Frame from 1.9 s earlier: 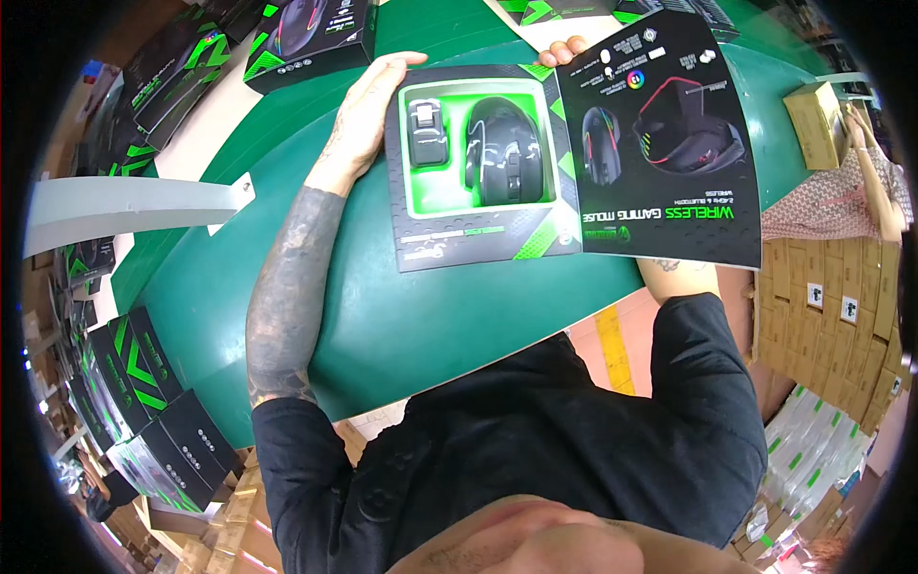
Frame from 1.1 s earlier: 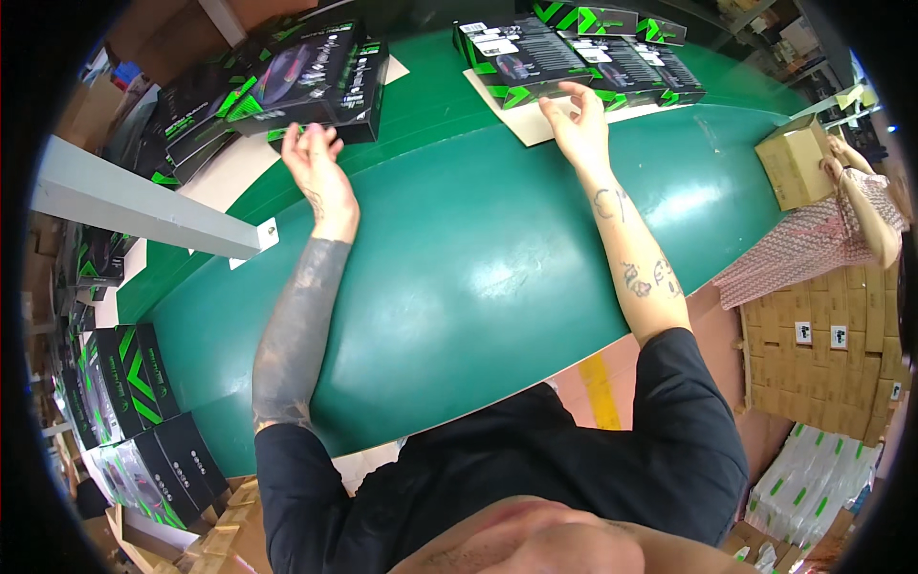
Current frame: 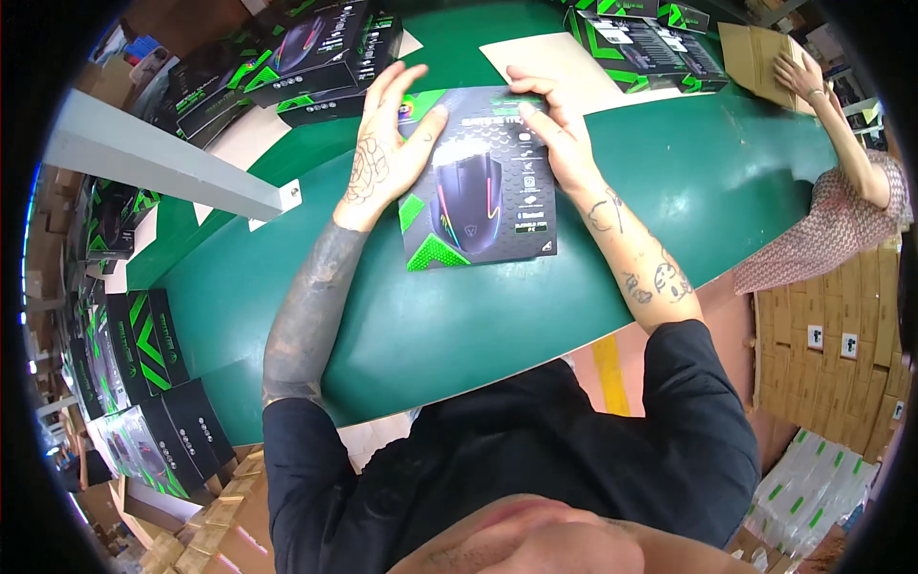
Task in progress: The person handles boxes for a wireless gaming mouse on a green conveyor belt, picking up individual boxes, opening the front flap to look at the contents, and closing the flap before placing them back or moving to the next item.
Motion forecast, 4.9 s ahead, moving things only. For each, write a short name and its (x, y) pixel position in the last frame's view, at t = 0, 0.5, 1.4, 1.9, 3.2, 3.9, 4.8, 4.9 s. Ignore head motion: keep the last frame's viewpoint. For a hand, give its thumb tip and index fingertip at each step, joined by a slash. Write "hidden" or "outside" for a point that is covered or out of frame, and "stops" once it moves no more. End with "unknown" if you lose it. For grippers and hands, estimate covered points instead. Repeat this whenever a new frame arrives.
black and green gaming mouse box: (476, 178) (502, 180) (294, 19) (212, 79) stops
black and green gaming mouse box: outside outside outside outside (518, 182) (525, 183) outside outside
black and green gaming mouse box: (625, 49) (625, 49) (625, 49) (625, 49) (625, 49) (625, 49) (577, 32) (576, 29)
left hand: (443, 114)/(422, 69) (252, 104)/(351, 146) (224, 90)/(240, 75) (379, 100)/(373, 106) (417, 91)/(452, 100) (427, 111)/(441, 116) (500, 99)/(487, 71) (493, 93)/(480, 66)
right hand: (516, 113)/(512, 82) (620, 126)/(585, 63) (574, 78)/(609, 52) (584, 13)/outside (539, 95)/(531, 110) (527, 124)/(542, 91) (604, 42)/(649, 56) (598, 38)/(645, 52)

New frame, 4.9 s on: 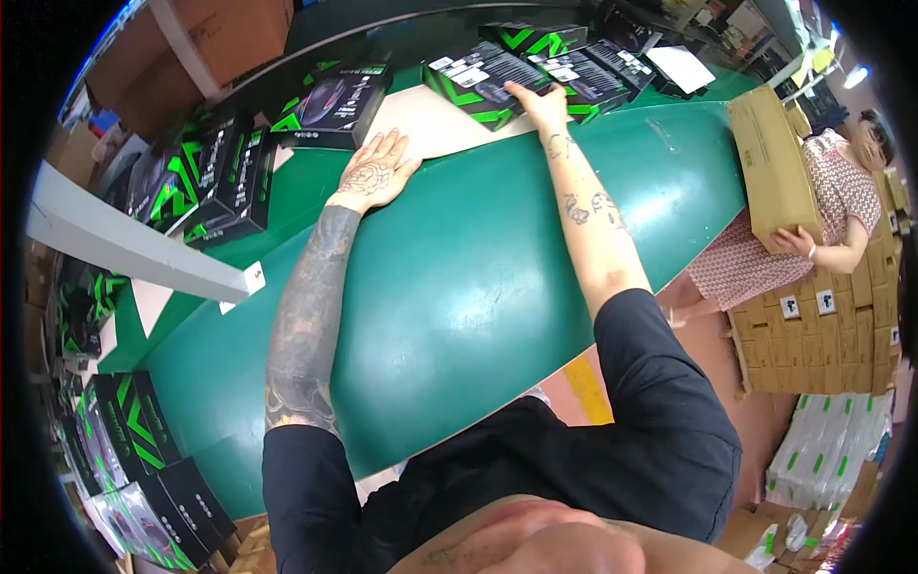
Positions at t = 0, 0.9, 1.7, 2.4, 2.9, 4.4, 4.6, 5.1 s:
black and green gaming mouse box: (485, 82) (431, 176) (453, 244) (377, 194) (250, 158) stops
black and green gaming mouse box: (534, 37) (534, 37) (534, 37) (534, 37) (534, 37) (342, 267) (378, 273) (385, 267)
left hand: (416, 162)/(403, 137) (375, 141)/(346, 102) (285, 197)/(342, 167) (277, 172)/(295, 161) (376, 189)/(356, 161) (328, 211)/(288, 155) (333, 212)/(318, 168) (325, 218)/(328, 191)
right hand: (509, 85)/(557, 87) (477, 124)/(498, 74) (556, 180)/(498, 114) (528, 127)/(515, 108) (517, 133)/(536, 111) (444, 226)/(426, 180) (419, 195)/(443, 129) (516, 130)/(486, 164)

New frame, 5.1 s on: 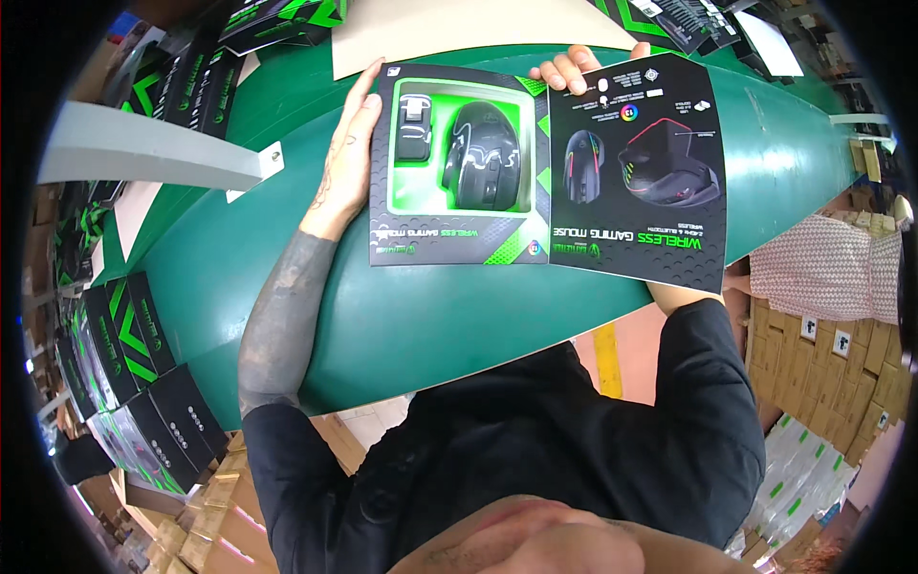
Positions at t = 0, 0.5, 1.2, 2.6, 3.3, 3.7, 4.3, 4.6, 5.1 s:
black and green gaming mouse box: (462, 165) (475, 184) (480, 193) (303, 20) stops
black and green gaming mouse box: (645, 20) (645, 20) (645, 20) (606, 8) (466, 145) (485, 160) (475, 223) (495, 222) (499, 214)
left hand: (372, 90)/(380, 61) (374, 100)/(395, 90) (373, 102)/(407, 107) (428, 124)/(418, 104) (320, 91)/(377, 76) (330, 83)/(402, 91) (314, 86)/(391, 96) (331, 87)/(402, 93) (401, 115)/(425, 94)
right hand: (631, 46)/(592, 71) (617, 93)/(570, 47) (610, 72)/(559, 49) (639, 8)/(661, 23) (544, 228)/(527, 195) (477, 138)/(474, 48) (602, 60)/(567, 100) (636, 66)/(599, 93) (676, 95)/(622, 86)

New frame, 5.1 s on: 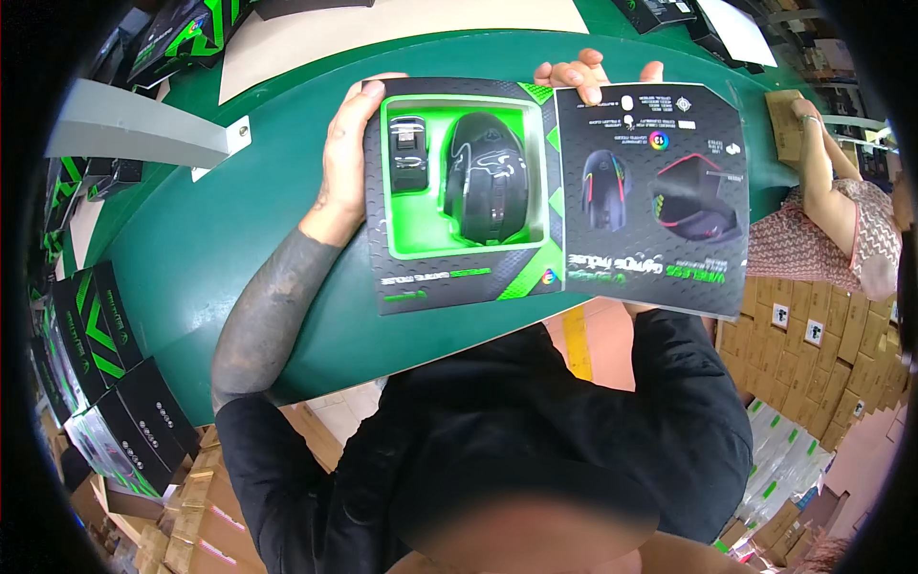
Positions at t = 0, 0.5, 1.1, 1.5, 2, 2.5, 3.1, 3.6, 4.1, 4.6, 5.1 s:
black and green gaming mouse box: (463, 191) (448, 187) outside outside outside outside outside outside outside outside hidden
black and green gaming mouse box: (657, 13) (657, 13) (657, 13) outside outside (390, 112) (381, 88) (385, 129) (400, 124) outside outside
left hand: (365, 88)/(391, 69) (362, 84)/(385, 87) (247, 51)/(266, 35) (378, 89)/(371, 69) (403, 87)/(394, 73) (337, 59)/(344, 37) (280, 49)/(272, 18) (97, 150)/(204, 96) (301, 54)/(322, 49) (403, 109)/(400, 82) (414, 86)/(397, 58)
right hand: (646, 74)/(591, 62) (602, 62)/(549, 49) (513, 57)/(518, 45) outside outside (441, 118)/(444, 61) (447, 75)/(451, 22) (507, 77)/(439, 56) (539, 21)/(442, 30) (534, 6)/outside outside

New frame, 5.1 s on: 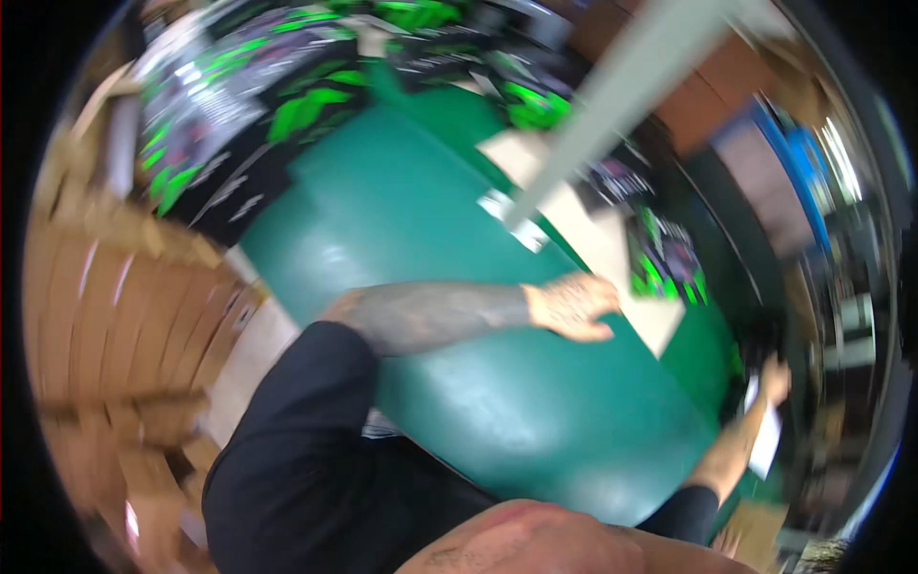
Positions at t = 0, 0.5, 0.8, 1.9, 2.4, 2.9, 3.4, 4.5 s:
black and green gaming mouse box: (757, 349) (746, 358) (636, 351) (602, 332) (610, 349) (604, 319) (664, 282) (664, 282)
left hand: (600, 332)/(609, 308) (628, 308)/(634, 282) (659, 303)/(671, 257) (657, 290)/(652, 268) (655, 179)/(643, 256) (610, 254)/(602, 226) (592, 302)/(591, 288) (601, 303)/(608, 281)
right hand: (769, 341)/(781, 350) (717, 398)/(716, 388) (616, 404)/(640, 366) (578, 409)/(626, 351) (578, 414)/(640, 349) (636, 383)/(651, 353) (660, 348)/(690, 348) (756, 411)/(734, 379)

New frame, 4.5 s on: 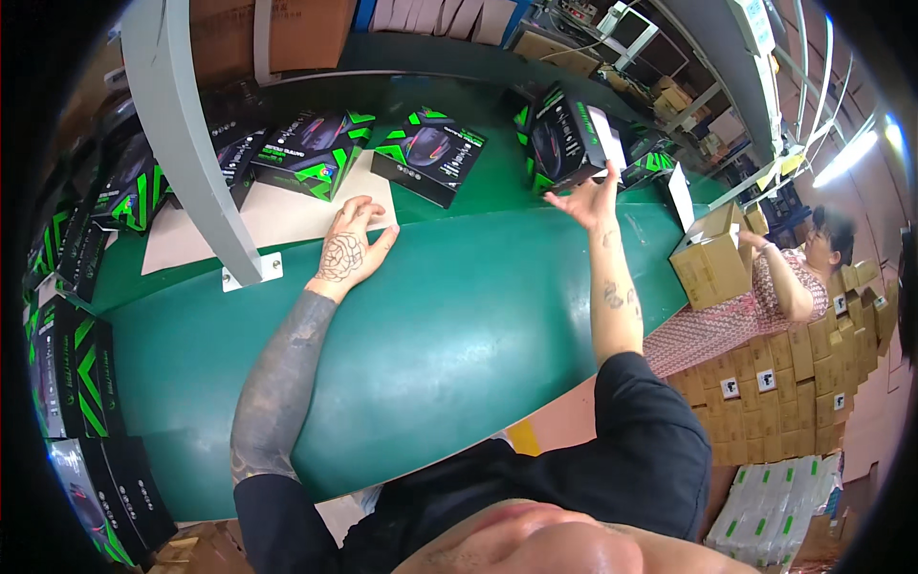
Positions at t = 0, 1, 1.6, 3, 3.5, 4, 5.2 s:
black and green gaming mouse box: (569, 139) (404, 275) (421, 279) (388, 159) (388, 159) (388, 159) hidden
black and green gaming mouse box: hidden hidden hidden (571, 176) (574, 176) (571, 134) (439, 253)
white paper sheet: (610, 141) (610, 141) (610, 141) (610, 141) (557, 134) hidden (547, 164)
left hand: (392, 230)/(380, 209) (296, 162)/(342, 183) (359, 214)/(359, 209) (392, 240)/(382, 245) (401, 237)/(390, 244) (409, 234)/(396, 222) (225, 166)/(291, 224)
right hand: (613, 162)/(568, 158) (493, 274)/(473, 226) (512, 226)/(466, 226) (561, 166)/(602, 161) (562, 173)/(602, 162) (618, 162)/(579, 157) (465, 336)/(464, 236)

